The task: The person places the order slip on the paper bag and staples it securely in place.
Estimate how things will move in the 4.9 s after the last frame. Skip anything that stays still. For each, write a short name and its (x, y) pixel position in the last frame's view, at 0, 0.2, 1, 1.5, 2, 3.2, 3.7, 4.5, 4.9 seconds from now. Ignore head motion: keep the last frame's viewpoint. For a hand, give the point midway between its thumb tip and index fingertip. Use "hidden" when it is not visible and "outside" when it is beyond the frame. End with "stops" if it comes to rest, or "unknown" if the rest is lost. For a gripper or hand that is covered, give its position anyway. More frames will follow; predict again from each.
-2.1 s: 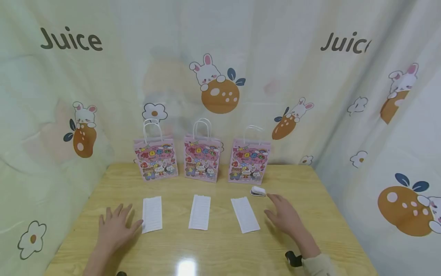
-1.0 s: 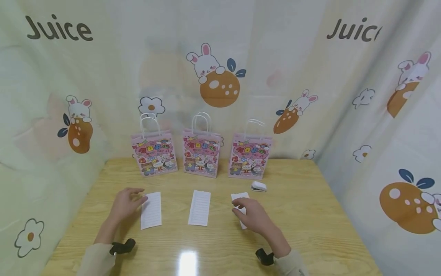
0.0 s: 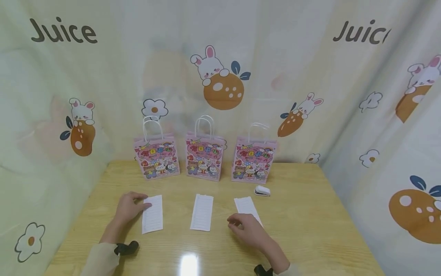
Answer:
white order slip: (152, 214) (152, 215) (146, 201) (147, 168) (150, 155) (159, 153) (161, 154) (157, 170) (158, 173)
pink cartoon paper bag: (157, 158) (157, 158) (157, 158) (157, 158) (157, 158) (160, 159) (161, 158) (155, 176) (158, 179)
left hand: (159, 197) (158, 199) (151, 183) (150, 153) (152, 143) (158, 140) (161, 142) (154, 158) (156, 161)
right hand: (234, 220) (231, 222) (217, 208) (207, 199) (212, 208) (254, 201) (275, 185) (267, 188) (265, 184)

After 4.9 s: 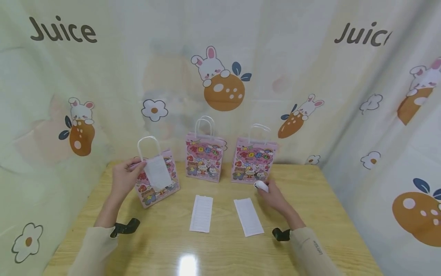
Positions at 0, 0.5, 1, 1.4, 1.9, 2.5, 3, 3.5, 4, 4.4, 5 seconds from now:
white order slip: (158, 173) (160, 177) (163, 179) (163, 181) (164, 181) (165, 182) (168, 185) (166, 186) (167, 188) (167, 190) (164, 189)
pink cartoon paper bag: (157, 179) (159, 182) (162, 183) (162, 185) (163, 185) (164, 186) (165, 187) (165, 189) stops
small white stapler: (261, 186) (236, 176) (194, 163) (167, 161) (160, 163) (160, 165) (161, 167) (159, 169) (161, 171) (162, 171) (158, 171)
left hand: (155, 162) (157, 165) (160, 167) (161, 167) (162, 167) (163, 168) (170, 168) (169, 171) (171, 173) (171, 172) (168, 171)
right hand: (265, 185) (240, 175) (198, 163) (173, 161) (167, 162) (168, 165) (169, 167) (182, 163) (175, 179) (171, 176) (167, 174)

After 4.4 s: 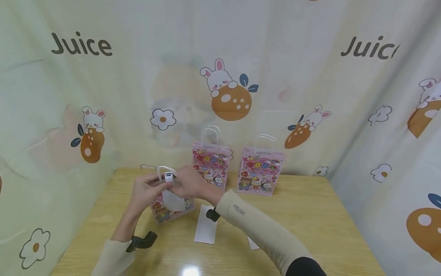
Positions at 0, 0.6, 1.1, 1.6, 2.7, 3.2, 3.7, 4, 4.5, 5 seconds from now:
white order slip: (174, 198) (170, 197) (172, 195) (174, 196) (169, 184) (166, 168) (168, 164) stops
pink cartoon paper bag: (173, 199) (170, 199) (171, 197) (173, 199) (168, 189) (166, 172) (168, 169) stops
small white stapler: (169, 179) (165, 179) (166, 178) (168, 184) (214, 182) (248, 200) (273, 204) (279, 202) (287, 201) (291, 206)
left hand: (178, 180) (175, 179) (176, 179) (176, 180) (175, 170) (170, 157) (172, 152) (169, 150) (153, 166) (166, 193)
right hand: (177, 184) (174, 182) (178, 175) (175, 177) (221, 180) (254, 196) (278, 201) (285, 199) (294, 199) (299, 203)

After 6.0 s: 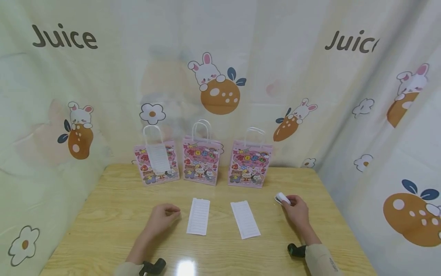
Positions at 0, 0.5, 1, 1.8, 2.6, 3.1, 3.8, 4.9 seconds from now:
white order slip: (198, 216) (198, 216) (198, 216) (198, 216) (195, 220) (194, 220) (190, 219) (185, 181)
left hand: (189, 210) (197, 204) (204, 199) (206, 200) (201, 195) (205, 200) (203, 200) (193, 170)
right hand: (290, 197) (291, 195) (276, 194) (242, 204) (232, 206) (226, 209) (224, 207) (231, 184)

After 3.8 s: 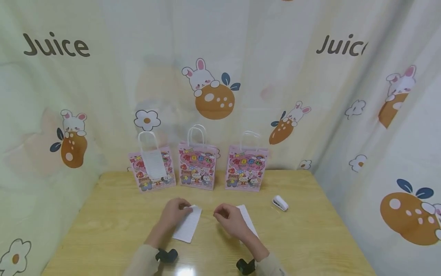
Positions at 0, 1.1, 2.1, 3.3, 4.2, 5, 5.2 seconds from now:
white order slip: (187, 225) (181, 187) (192, 167) (197, 175) (194, 188) stops
pink cartoon paper bag: (197, 166) (197, 166) (198, 166) (204, 182) (197, 194) stops
left hand: (200, 205) (189, 175) (195, 158) (198, 163) (195, 172) stops
right hand: (222, 211) (228, 188) (223, 155) (228, 163) (224, 175) (214, 169) (214, 169)

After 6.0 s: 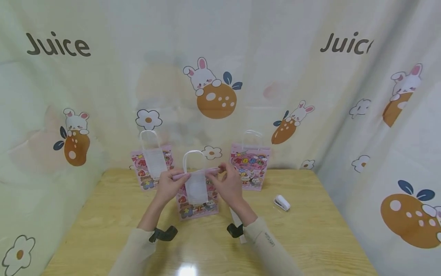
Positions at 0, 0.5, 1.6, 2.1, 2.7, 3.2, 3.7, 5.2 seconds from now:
small white stapler: (282, 203) hidden (282, 202) (278, 196) (241, 176) (202, 170) (198, 170) (196, 175)
right hand: (220, 170) (266, 181) (285, 200) (282, 193) (243, 174) (207, 168) (204, 169) (203, 176)

